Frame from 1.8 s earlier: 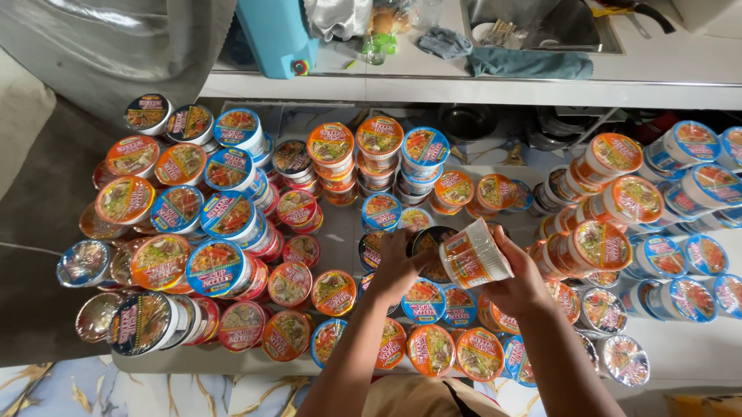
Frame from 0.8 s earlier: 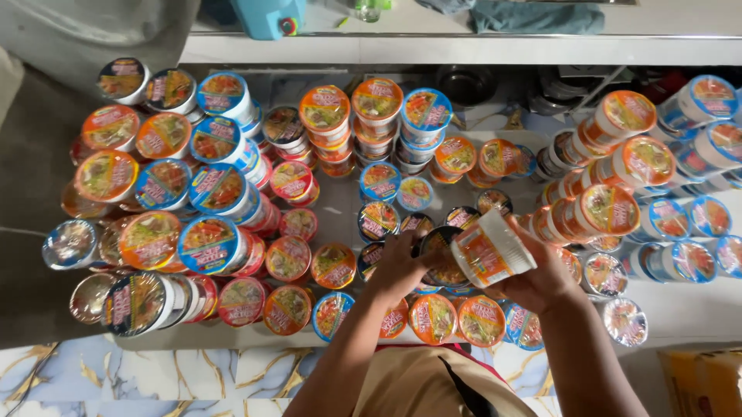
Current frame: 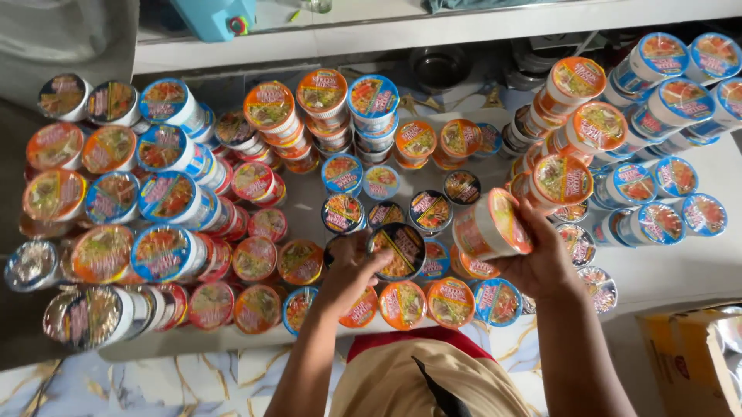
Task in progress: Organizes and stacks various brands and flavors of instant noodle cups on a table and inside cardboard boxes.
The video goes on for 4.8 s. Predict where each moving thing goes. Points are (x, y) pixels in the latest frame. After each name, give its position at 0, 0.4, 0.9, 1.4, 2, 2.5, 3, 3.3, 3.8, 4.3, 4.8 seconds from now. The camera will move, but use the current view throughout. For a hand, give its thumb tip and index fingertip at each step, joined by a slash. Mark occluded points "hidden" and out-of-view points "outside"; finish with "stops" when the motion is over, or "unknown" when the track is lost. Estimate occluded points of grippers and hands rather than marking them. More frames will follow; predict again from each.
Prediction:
large orange-lid noodle cup: (493, 226) (491, 224) (511, 257) (574, 174) (604, 165) stops
light blue and yellow lid noodle cup: (380, 183) (380, 183) (380, 183) (380, 183) (380, 183) (380, 183) (380, 183) (384, 172) (389, 171) (345, 153) (335, 158)
large blue-lid noodle cup: (373, 98) (373, 98) (373, 98) (373, 98) (373, 98) (373, 98) (373, 98) (373, 98) (373, 98) (373, 98) (444, 51)
left hand: (385, 251)/(371, 232) (392, 259)/(358, 232) (495, 262)/(492, 241) (564, 170)/(557, 169) (573, 317)/(584, 279) (381, 171)/(381, 166) (373, 174)/(378, 168) (362, 182)/(367, 180) (370, 174)/(356, 160) (332, 145)/(340, 138) (321, 149)/(327, 145)
right hand: (525, 201)/(495, 199) (515, 225)/(497, 200) (565, 261)/(533, 231) (638, 182)/(606, 169) (629, 237)/(626, 214) (402, 179)/(406, 172) (392, 174)/(410, 168) (404, 176)/(416, 172) (416, 172)/(421, 177) (386, 125)/(413, 61) (422, 77)/(461, 49)

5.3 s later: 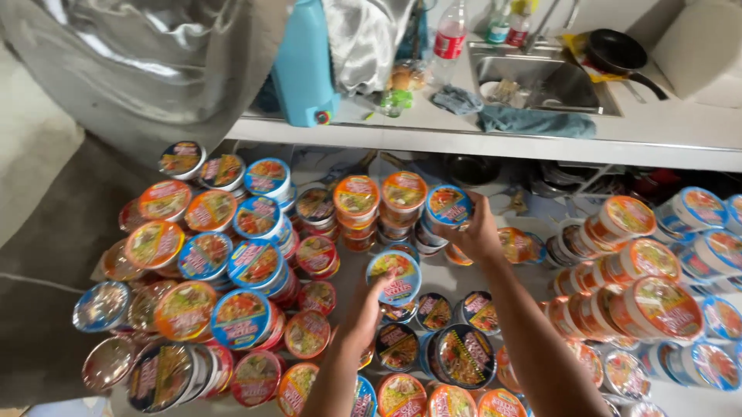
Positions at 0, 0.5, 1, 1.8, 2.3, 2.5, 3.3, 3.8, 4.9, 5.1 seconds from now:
light blue and yellow lid noodle cup: (393, 278) (441, 311) outside outside outside outside outside outside hidden hidden
large blue-lid noodle cup: (449, 208) (459, 222) stops
left hand: (388, 273)/(392, 264) (404, 302)/(422, 274) (582, 401)/(590, 380) outside outside outside outside outside outside outside
right hand: (434, 230)/(463, 194) (499, 298)/(479, 265) outside/(617, 377) outside outside outside outside outside outside outside

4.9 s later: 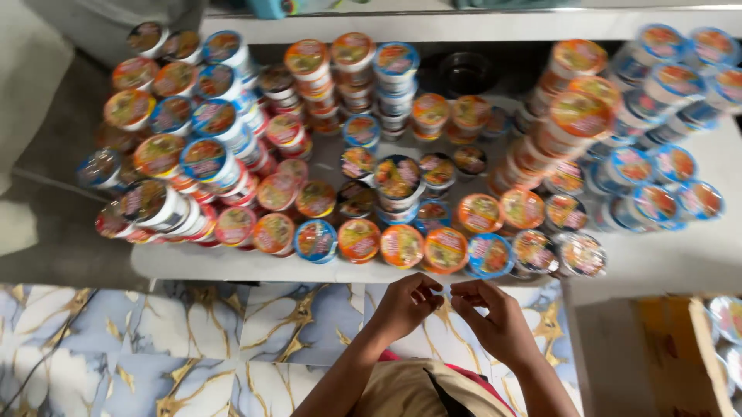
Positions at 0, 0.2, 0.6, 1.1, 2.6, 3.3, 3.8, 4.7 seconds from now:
left hand: (440, 298)/(437, 289) (387, 287)/(385, 280) (347, 271)/(345, 266) (286, 244)/(282, 239) (250, 226)/(240, 212) (245, 220)/(237, 203) (260, 220)/(252, 201) (281, 230)/(274, 201)
right hand: (456, 302)/(455, 291) (398, 289)/(398, 279) (358, 267)/(354, 260) (314, 244)/(310, 234) (250, 204)/(248, 190) (255, 205)/(256, 190) (267, 200)/(267, 184) (300, 234)/(300, 208)

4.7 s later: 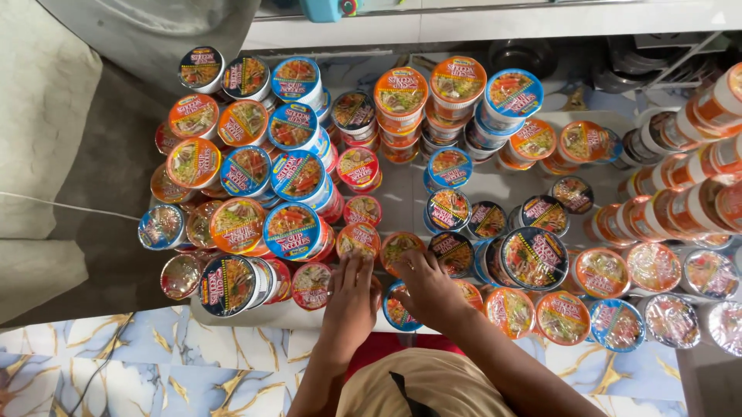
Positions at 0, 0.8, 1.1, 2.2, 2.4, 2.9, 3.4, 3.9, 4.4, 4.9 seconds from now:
small black-lid noodle cup stack: (448, 210) (440, 206) (438, 204) (386, 197) (387, 198) (393, 206) (397, 245) (386, 263) (406, 261) (396, 259)
small blue-lid noodle cup stack: (450, 168) (450, 168) (450, 168) (449, 168) (446, 169) (448, 179) (491, 202) (437, 255) (460, 260) (448, 259)
left hand: (375, 291)/(367, 257) (415, 222)/(415, 205) (418, 218)/(420, 206) (372, 193)/(373, 179) (374, 195)/(376, 181) (381, 210)/(382, 197) (378, 240)/(385, 235) (371, 255)/(371, 244) (376, 250)/(380, 241) (382, 251)/(383, 244)
right hand: (397, 296)/(397, 265) (436, 225)/(456, 195) (428, 211)/(453, 191) (428, 182)/(466, 158) (427, 182)/(462, 159) (427, 195)/(468, 171) (454, 234)/(526, 191) (419, 277)/(445, 246) (408, 312)/(430, 265) (433, 293)/(439, 259)

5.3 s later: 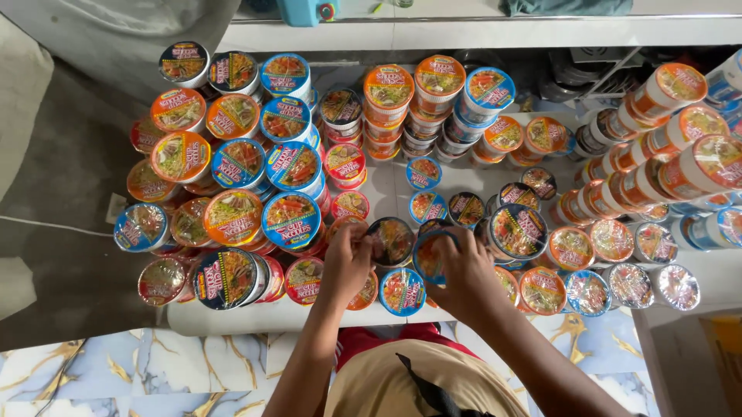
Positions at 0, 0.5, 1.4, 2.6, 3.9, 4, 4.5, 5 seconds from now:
small black-lid noodle cup stack: (390, 241) (383, 266) stops
small blue-lid noodle cup stack: (436, 256) (405, 294) (429, 144) (441, 147) outside outside outside outside
left hand: (368, 236)/(366, 228) (375, 253)/(359, 240) (436, 144)/(433, 131) (427, 143)/(437, 146) outside outside outside (736, 416)/(718, 396)
right hand: (423, 283)/(436, 240) (396, 333)/(415, 271) (451, 154)/(449, 138) (457, 147)/(452, 142) outside outside outside outside/(720, 407)

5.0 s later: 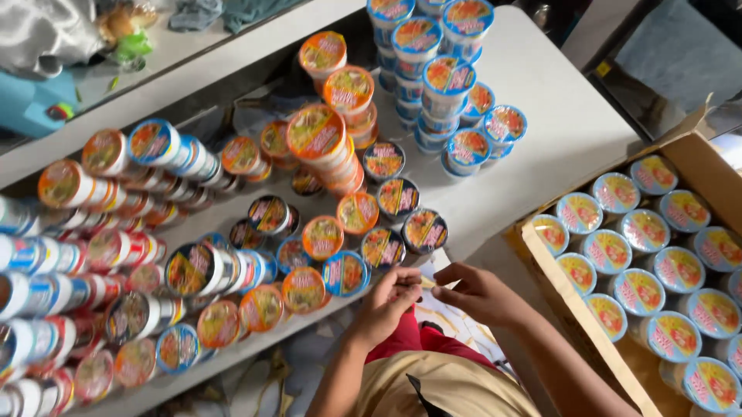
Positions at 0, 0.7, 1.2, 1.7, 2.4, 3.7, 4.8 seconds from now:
small blue-lid noodle cup stack: (345, 273) (345, 273) (344, 268) (350, 292) (360, 333) (533, 126) (510, 91)
left hand: (416, 289)/(419, 276) (339, 356)/(343, 343) (302, 371)/(309, 359) (323, 331)/(332, 311) (363, 363)/(345, 317) (516, 203)/(486, 163) (470, 328)/(471, 291)
right hand: (438, 291)/(438, 281) (370, 284)/(377, 285) (348, 269)/(342, 273) (358, 292)/(353, 297) (377, 368)/(368, 299) (567, 111)/(542, 116) (583, 138)/(550, 142)

